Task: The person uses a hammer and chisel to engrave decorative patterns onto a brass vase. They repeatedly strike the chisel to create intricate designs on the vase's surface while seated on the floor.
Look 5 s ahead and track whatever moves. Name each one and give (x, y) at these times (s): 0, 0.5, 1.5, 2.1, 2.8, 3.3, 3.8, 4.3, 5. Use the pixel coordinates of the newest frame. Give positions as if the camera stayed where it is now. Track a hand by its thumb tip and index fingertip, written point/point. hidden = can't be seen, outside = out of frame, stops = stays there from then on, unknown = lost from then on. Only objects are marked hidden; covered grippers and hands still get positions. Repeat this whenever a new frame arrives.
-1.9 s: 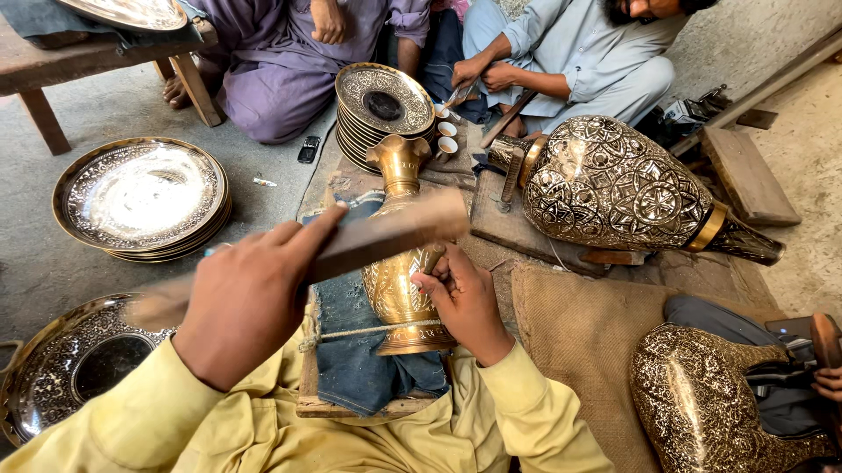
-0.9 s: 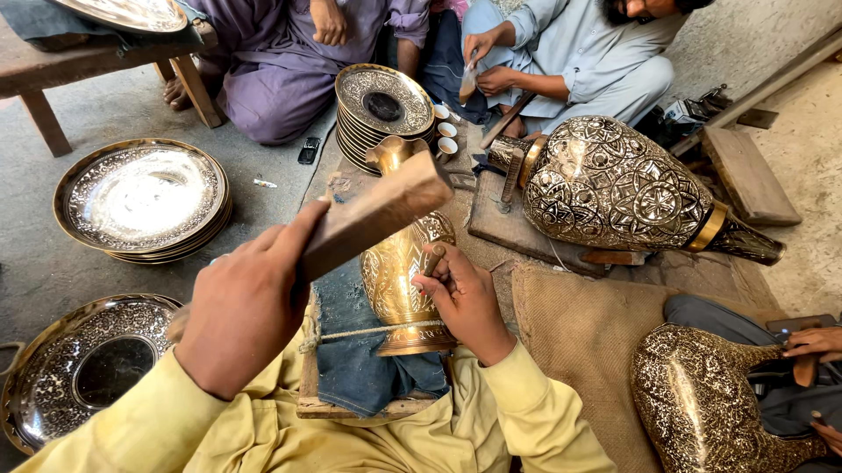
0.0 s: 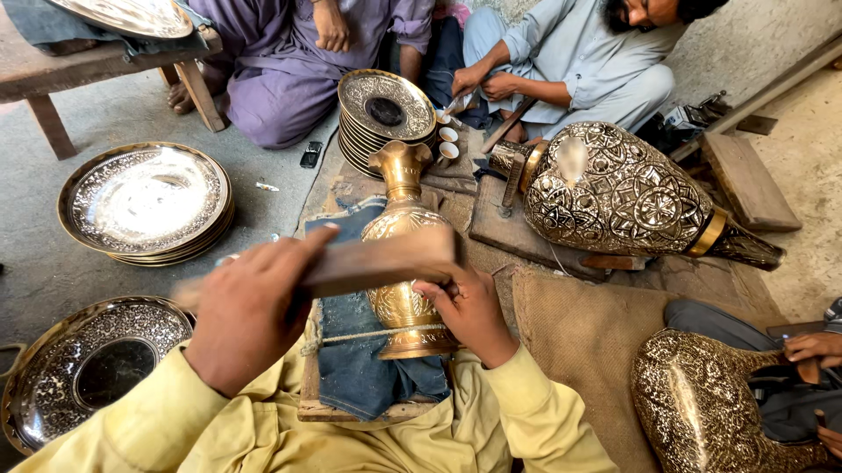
wooden mallet stick: (316, 272) (281, 271) (287, 244) (264, 258) (263, 260) (274, 256) (290, 257) (287, 257) (273, 286)
left hand: (313, 288)/(333, 220) (292, 269)/(317, 222) (300, 249)/(342, 200) (303, 252)/(337, 201) (299, 256)/(331, 208) (293, 257)/(339, 206) (297, 266)/(341, 207) (295, 266)/(335, 210) (297, 275)/(311, 245)
right hand: (417, 286)/(422, 266) (422, 270)/(428, 244) (415, 269)/(429, 254) (416, 273)/(426, 245) (416, 272)/(428, 258) (416, 271)/(429, 260) (415, 274)/(436, 270) (413, 276)/(431, 262) (421, 266)/(429, 237)

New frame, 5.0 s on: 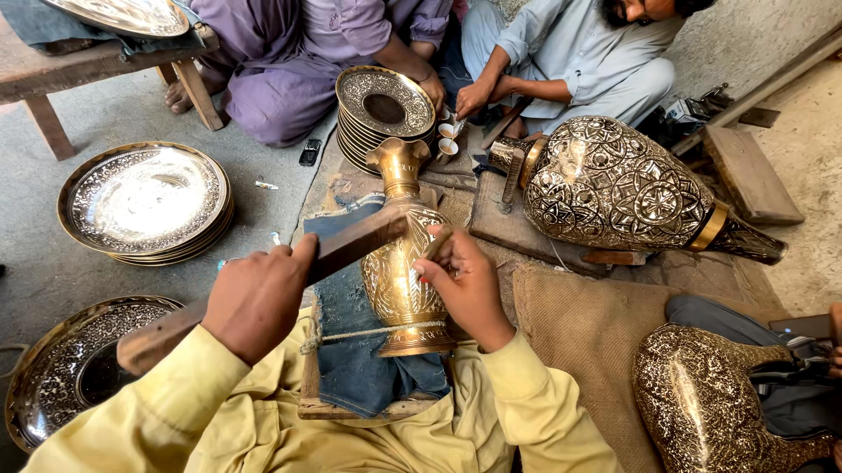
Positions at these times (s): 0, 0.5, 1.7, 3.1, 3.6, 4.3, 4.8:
wooden mallet stick: (270, 285) (271, 230) (308, 223) (302, 224) (314, 228) (278, 253) (303, 208)
left hand: (293, 274)/(308, 243) (284, 233)/(322, 177) (308, 244)/(331, 177) (307, 245)/(307, 167) (306, 250)/(321, 179) (290, 245)/(317, 206) (299, 221)/(323, 155)

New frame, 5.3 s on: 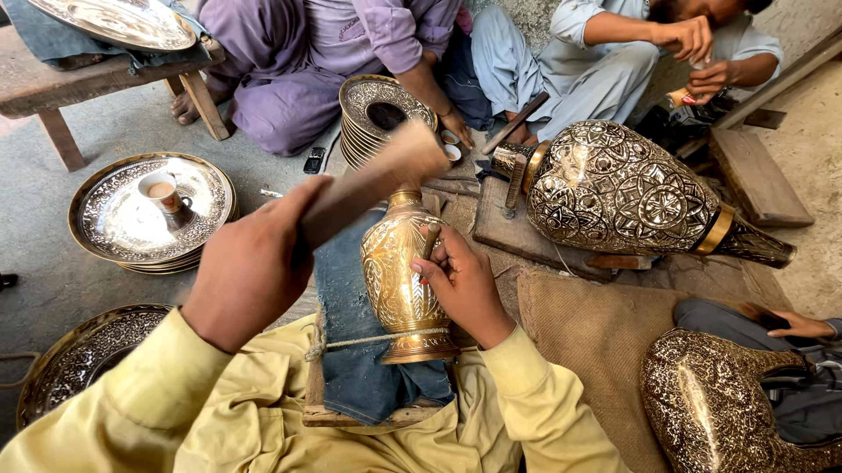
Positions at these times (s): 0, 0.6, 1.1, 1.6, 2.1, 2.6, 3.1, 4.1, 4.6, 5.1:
wooden mallet stick: (311, 223) (268, 250) (265, 258) (283, 262) (344, 297) (306, 213) (333, 213) (342, 201) (342, 214) (302, 247)
left hand: (307, 242)/(328, 178) (285, 249)/(326, 202) (288, 255)/(318, 210) (291, 265)/(329, 214) (363, 347)/(354, 309) (321, 210)/(359, 162) (330, 225)/(360, 172) (334, 225)/(348, 162) (328, 239)/(348, 180) (313, 244)/(334, 211)
right hand: (416, 263)/(423, 233) (414, 263)/(421, 239) (412, 264)/(422, 242) (412, 267)/(424, 255) (416, 258)/(425, 230) (414, 256)/(423, 227) (415, 258)/(423, 227) (416, 262)/(421, 229) (419, 263)/(422, 234) (420, 254)/(430, 219)

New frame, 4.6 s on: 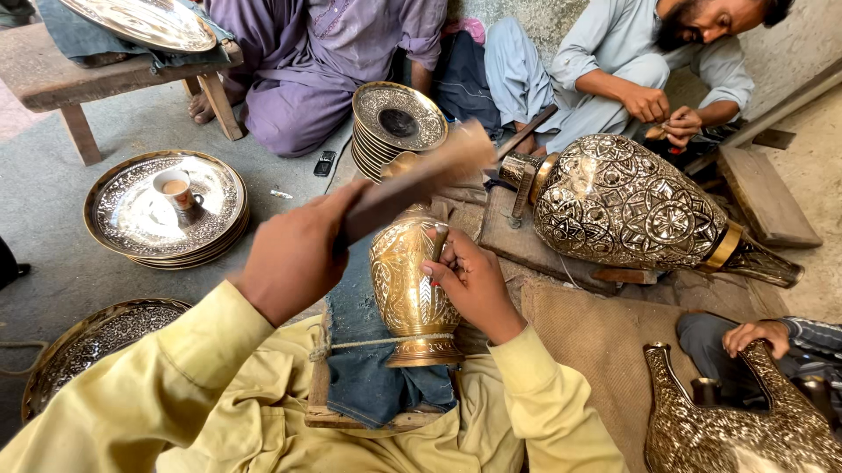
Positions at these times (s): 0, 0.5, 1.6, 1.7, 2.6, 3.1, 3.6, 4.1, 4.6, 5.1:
wooden mallet stick: (355, 217) (313, 248) (339, 219) (352, 211) (356, 203) (351, 206) (330, 223) (362, 221) (274, 301) hidden
small metal chisel: (438, 247) (445, 243) (442, 245) (443, 243) (442, 243) (442, 243) (439, 248) (441, 246) (477, 259) (478, 318)
left hand: (340, 240)/(362, 183) (324, 245)/(346, 213) (352, 214)/(364, 197) (351, 214)/(371, 188) (344, 218)/(365, 186) (346, 219)/(361, 199) (342, 222)/(373, 181) (353, 227)/(378, 189) (262, 312)/(280, 272) (333, 406)/(339, 359)
right hand: (428, 268)/(431, 240) (429, 259)/(440, 225) (427, 258)/(438, 230) (427, 257)/(439, 228) (427, 261)/(436, 233) (426, 261)/(432, 229) (424, 262)/(433, 239) (426, 263)/(434, 227) (448, 263)/(459, 246) (460, 316)/(472, 306)

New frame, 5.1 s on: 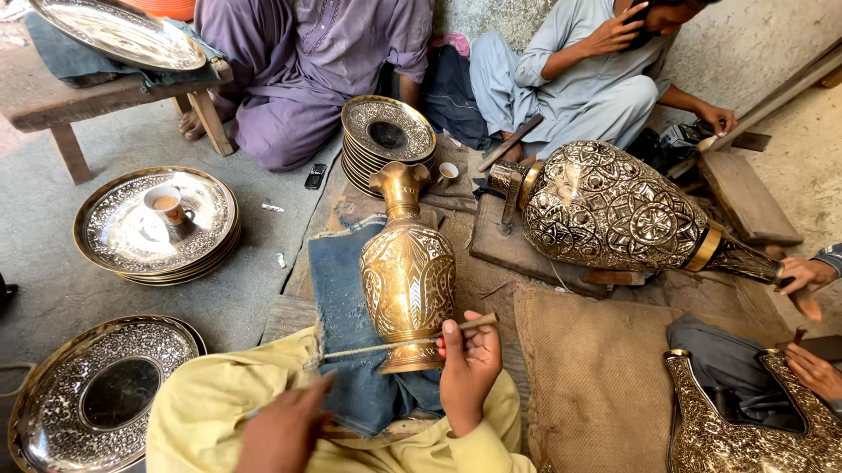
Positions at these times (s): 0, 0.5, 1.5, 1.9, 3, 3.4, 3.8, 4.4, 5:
wooden mallet stick: hidden hidden (215, 377) (278, 357) (290, 319) (273, 358) (287, 318) (374, 296) (320, 289)
small metal chisel: (467, 325) (476, 317) (448, 284) (425, 290) (408, 293) (396, 312) (428, 300) (440, 301) (450, 302)
left hand: (325, 419)/(330, 371) (402, 380)/(428, 345) (245, 394)/(221, 347) (273, 384)/(289, 305) (282, 357)/(277, 284) (272, 372)/(269, 322) (296, 327)/(328, 262) (371, 306)/(424, 248) (360, 292)/(404, 242)
right hand: (449, 323)/(461, 313) (470, 311)/(473, 305) (431, 300)/(443, 272) (416, 306)/(416, 276) (405, 311)/(407, 291) (401, 319)/(388, 302) (421, 307)/(427, 298) (438, 311)/(448, 303) (435, 307)/(445, 302)

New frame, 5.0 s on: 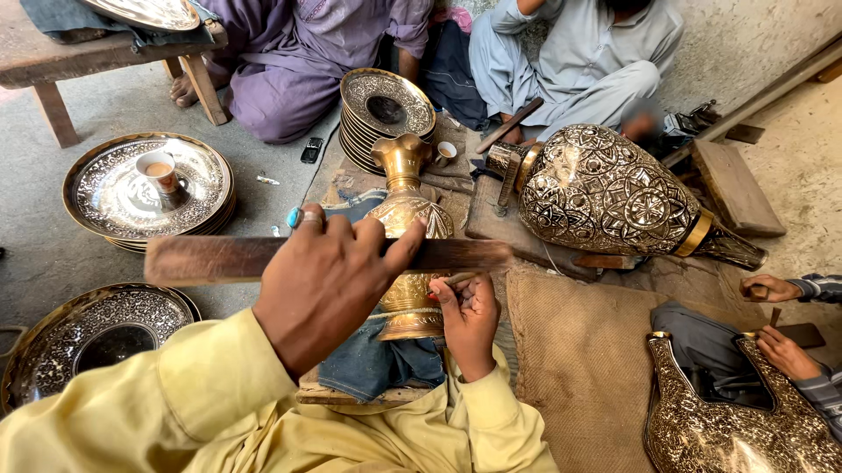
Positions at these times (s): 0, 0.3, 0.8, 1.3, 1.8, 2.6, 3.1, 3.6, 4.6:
wooden mallet stick: (329, 259) (363, 270) (310, 265) (300, 270) (301, 272) (288, 288) (325, 279) (289, 293) (321, 248)
small metal chisel: (454, 280) (448, 275) (439, 269) (432, 276) (431, 278) hidden hidden hidden (435, 264)
left hand: (369, 264)/(415, 215) (355, 274)/(405, 230) (311, 276)/(339, 215) (323, 269)/(363, 212) (326, 279)/(353, 223) (313, 291)/(346, 233) (306, 291)/(339, 231) (303, 294)/(337, 234) (321, 261)/(327, 207)
right hand: (439, 284)/(449, 280) (439, 289)/(444, 281) (426, 281)/(435, 255) (422, 281)/(433, 268) (422, 280)/(432, 269) (425, 283)/(431, 273) (426, 281)/(432, 271) (425, 282)/(427, 262) (422, 280)/(427, 254)

